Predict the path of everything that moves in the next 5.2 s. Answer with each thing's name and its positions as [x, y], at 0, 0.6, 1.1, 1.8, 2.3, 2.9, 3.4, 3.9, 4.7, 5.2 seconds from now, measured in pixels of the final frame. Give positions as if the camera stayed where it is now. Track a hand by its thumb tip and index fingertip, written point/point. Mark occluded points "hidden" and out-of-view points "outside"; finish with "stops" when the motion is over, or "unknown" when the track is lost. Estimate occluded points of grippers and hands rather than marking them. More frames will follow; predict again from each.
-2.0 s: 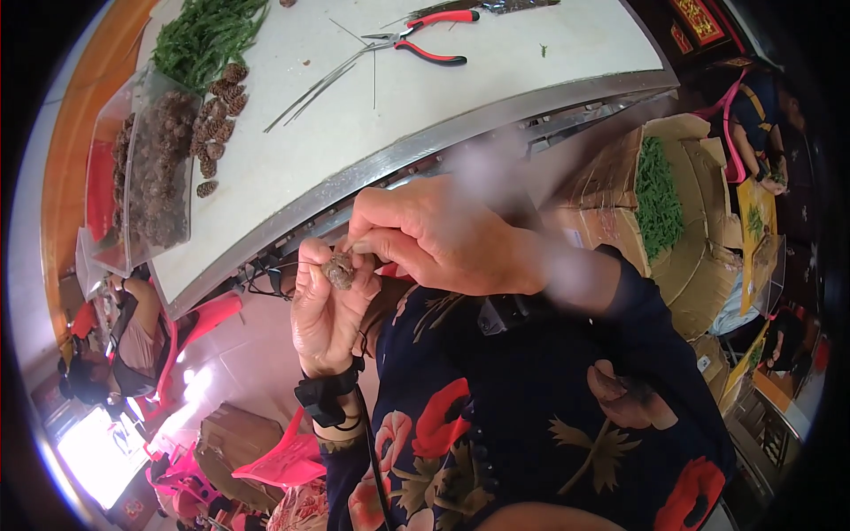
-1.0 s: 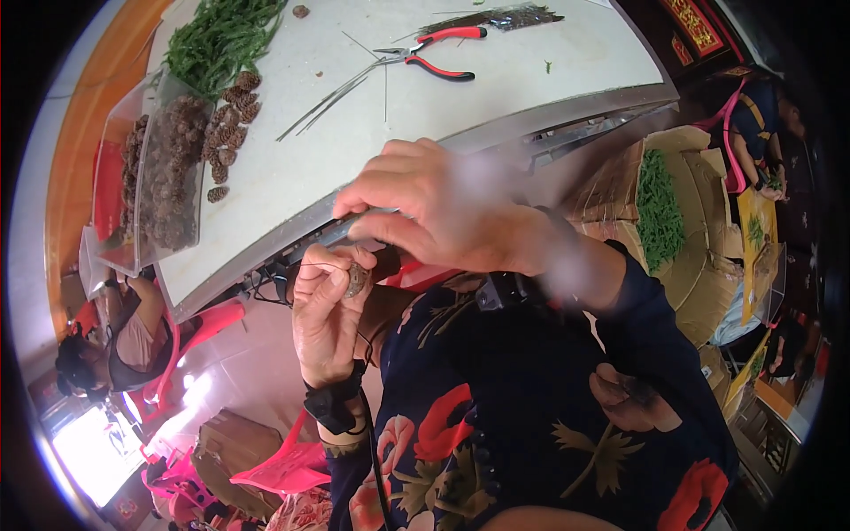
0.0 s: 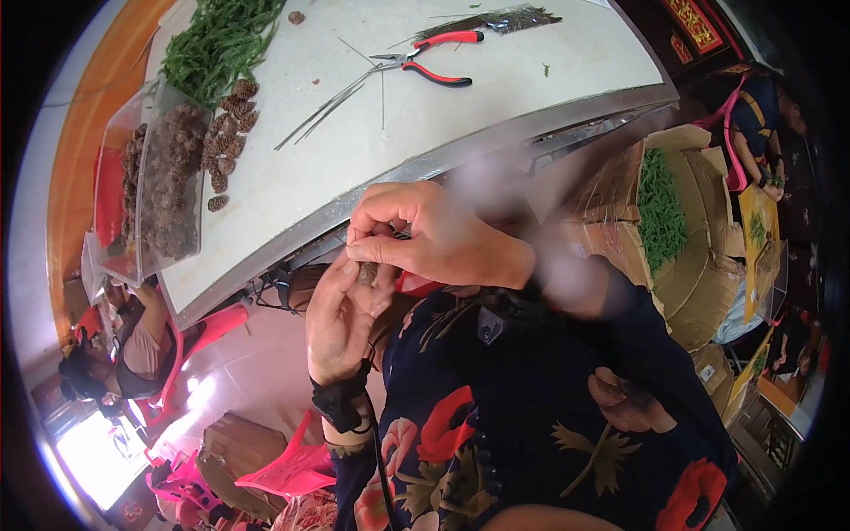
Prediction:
small pine cone with wire stem: [367, 272] [365, 278] [364, 280] [377, 271] [374, 244] [378, 257] [385, 248] [355, 226] [333, 222] [472, 76]
left hand: [351, 257]/[362, 241] [347, 257]/[365, 259] [348, 274]/[373, 275] [368, 270]/[385, 261] [382, 246]/[382, 242] [376, 258]/[395, 258] [379, 244]/[398, 245] [361, 224]/[369, 226] [323, 240]/[302, 224] [249, 24]/[227, 17]
right hand: [359, 252]/[365, 248] [377, 256]/[378, 245] [375, 261]/[365, 256] [389, 258]/[378, 255] [396, 229]/[397, 223] [408, 243]/[384, 234] [397, 238]/[395, 228] [385, 193]/[380, 192] [352, 179]/[352, 178] [485, 49]/[484, 52]

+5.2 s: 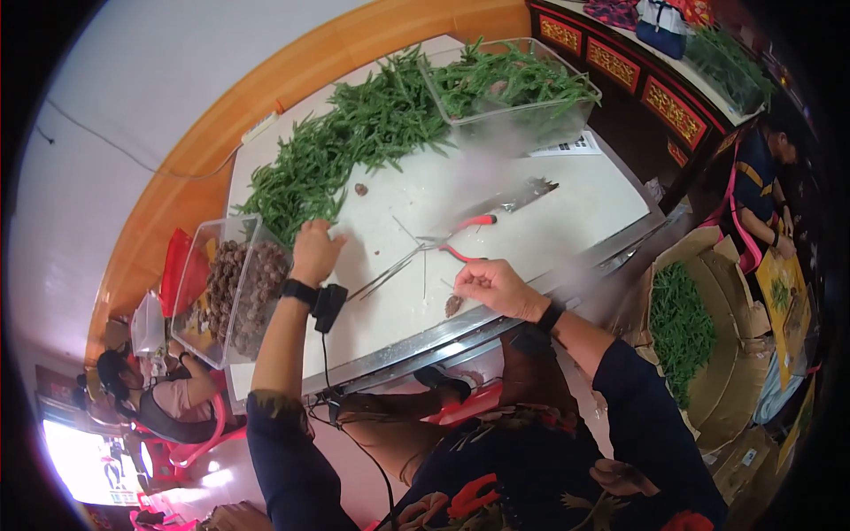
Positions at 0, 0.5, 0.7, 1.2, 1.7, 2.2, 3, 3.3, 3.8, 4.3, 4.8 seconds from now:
small pine cone with wire stem: [453, 305] [450, 271] [439, 264] [447, 270] [464, 279] [464, 283] [445, 318] [423, 346] [405, 374] [409, 365] [412, 356]
green artificial pine sprig: hidden hidden hidden hidden hidden [371, 170] [361, 284] [357, 339] [388, 350] [404, 356] [407, 342]
bunch of green artificial pine sprigs: [283, 210] [283, 210] [285, 183] [307, 169] [401, 153] [417, 187] stops
left hand: [342, 241]/[327, 229] [312, 183]/[289, 167] [294, 187]/[284, 180] [285, 139]/[284, 140] [363, 142]/[352, 114] [352, 146]/[353, 145] [327, 277]/[325, 262] [335, 336]/[330, 326] [383, 365]/[374, 360] [387, 354]/[396, 338] [384, 351]/[393, 334]
right hand: [459, 291]/[459, 290] [455, 260]/[457, 260] [443, 253]/[447, 253] [450, 259]/[454, 258] [469, 266]/[471, 265] [471, 269]/[472, 269] [450, 304]/[452, 304] [431, 334]/[430, 333] [408, 364]/[414, 360] [413, 355]/[418, 350] [416, 364]/[418, 349]

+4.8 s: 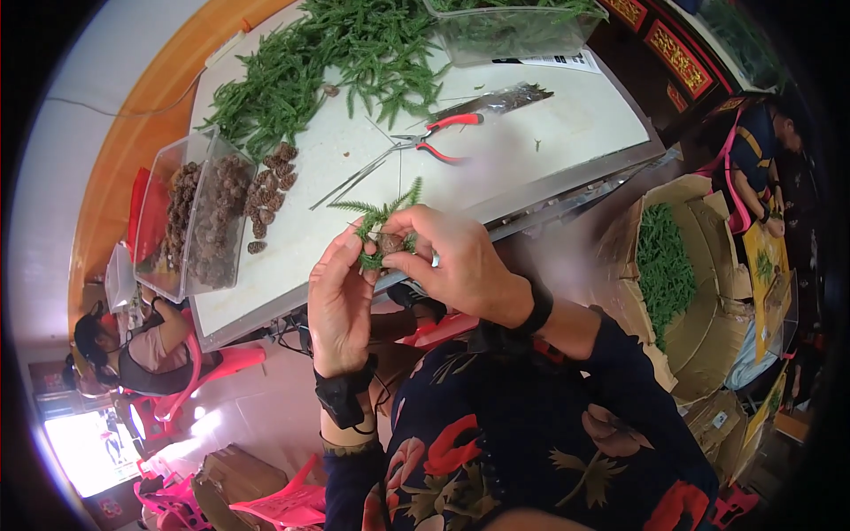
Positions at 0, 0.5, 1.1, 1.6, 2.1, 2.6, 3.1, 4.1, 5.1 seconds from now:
small pine cone with wire stem: [389, 246] hidden hidden [407, 266] [407, 276] [408, 285] [408, 294] [286, 358] [311, 406]
green artificial pine sprig: [381, 226] [385, 234] [386, 242] [400, 243] [400, 242] [403, 251] [422, 283] [297, 353] [329, 408]
red-handled needle-nose pliers: [421, 141] [421, 141] [421, 141] [421, 141] [421, 141] [421, 141] [421, 141] hidden [383, 281]
left hand: [349, 240]/[363, 217] [371, 254]/[375, 232] [382, 254]/[374, 237] [386, 259]/[393, 236] [391, 265]/[389, 239] [396, 267]/[396, 249] [393, 274]/[400, 264] [269, 339]/[271, 335] [294, 385]/[307, 381]
right hand: [394, 257]/[397, 233] [401, 263]/[394, 249] [409, 274]/[400, 250] [421, 274]/[413, 248] [419, 276]/[409, 254] [422, 287]/[411, 264] [470, 220]/[464, 205] [373, 188]/[361, 157] [333, 326]/[307, 322]

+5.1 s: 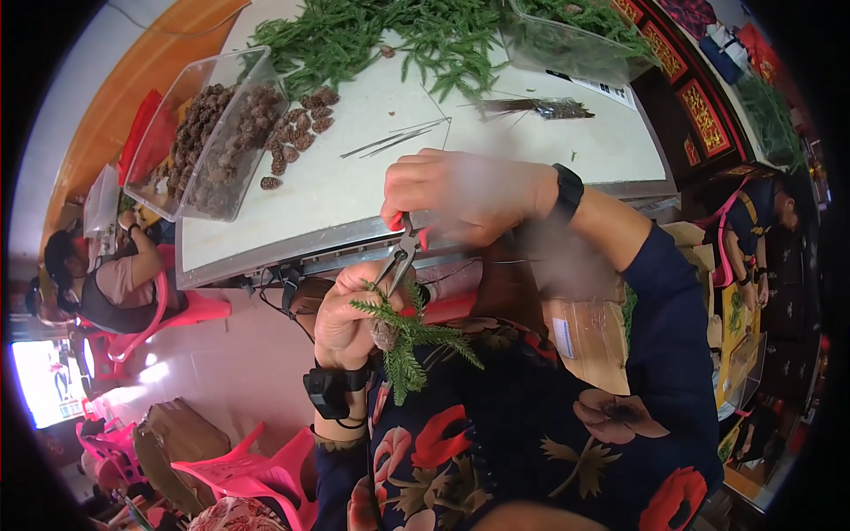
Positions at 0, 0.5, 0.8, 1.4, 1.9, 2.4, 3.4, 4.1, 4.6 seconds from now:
small pine cone with wire stem: [384, 333] [396, 317] [391, 280] [398, 293] [416, 316] [409, 310] [395, 300] [398, 282] [403, 306]
green artificial pine sprig: [409, 337] [420, 326] [409, 279] [418, 297] [439, 326] [414, 264] [421, 312] [421, 284] [428, 316]
red-handled needle-nose pliers: [408, 242] [426, 234] [430, 215] [438, 222] [454, 235] [449, 221] [446, 222] [457, 205] [458, 225]
left hand: [369, 303]/[384, 301] [384, 289]/[396, 287] [386, 255]/[383, 257] [387, 252]/[388, 251] [414, 286]/[424, 281] [397, 242]/[393, 244] [397, 268]/[406, 267] [391, 245]/[390, 242] [403, 271]/[410, 266]
right hand: [428, 241]/[402, 228] [449, 232]/[432, 214] [467, 215]/[458, 203] [462, 219]/[455, 198] [475, 218]/[464, 201] [481, 235]/[481, 216] [474, 208]/[454, 187] [485, 221]/[478, 195] [487, 219]/[463, 195]

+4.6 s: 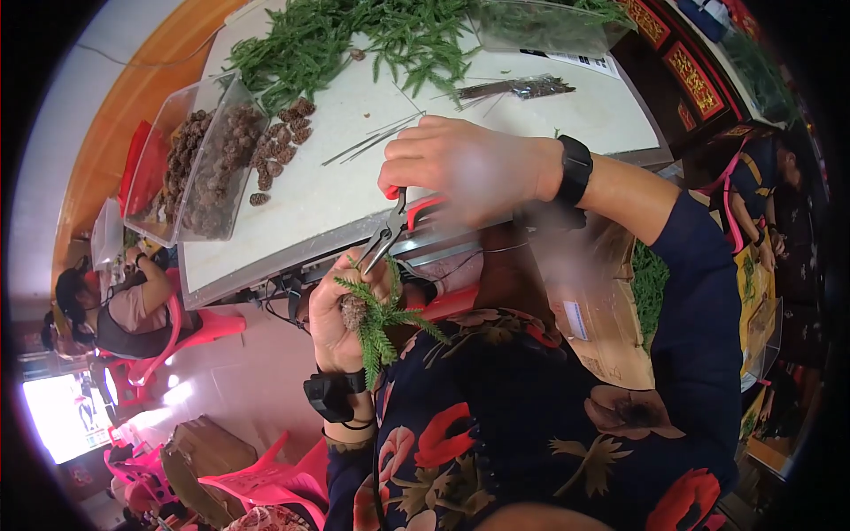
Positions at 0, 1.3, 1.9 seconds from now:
small pine cone with wire stem: [353, 311] [363, 275] [341, 304]
green artificial pine sprig: [380, 319] [377, 273] [369, 312]
left hand: [350, 277]/[357, 271] [351, 242]/[347, 246] [330, 264]/[338, 263]
right hand: [434, 213]/[401, 193] [432, 241]/[437, 212] [422, 234]/[415, 204]

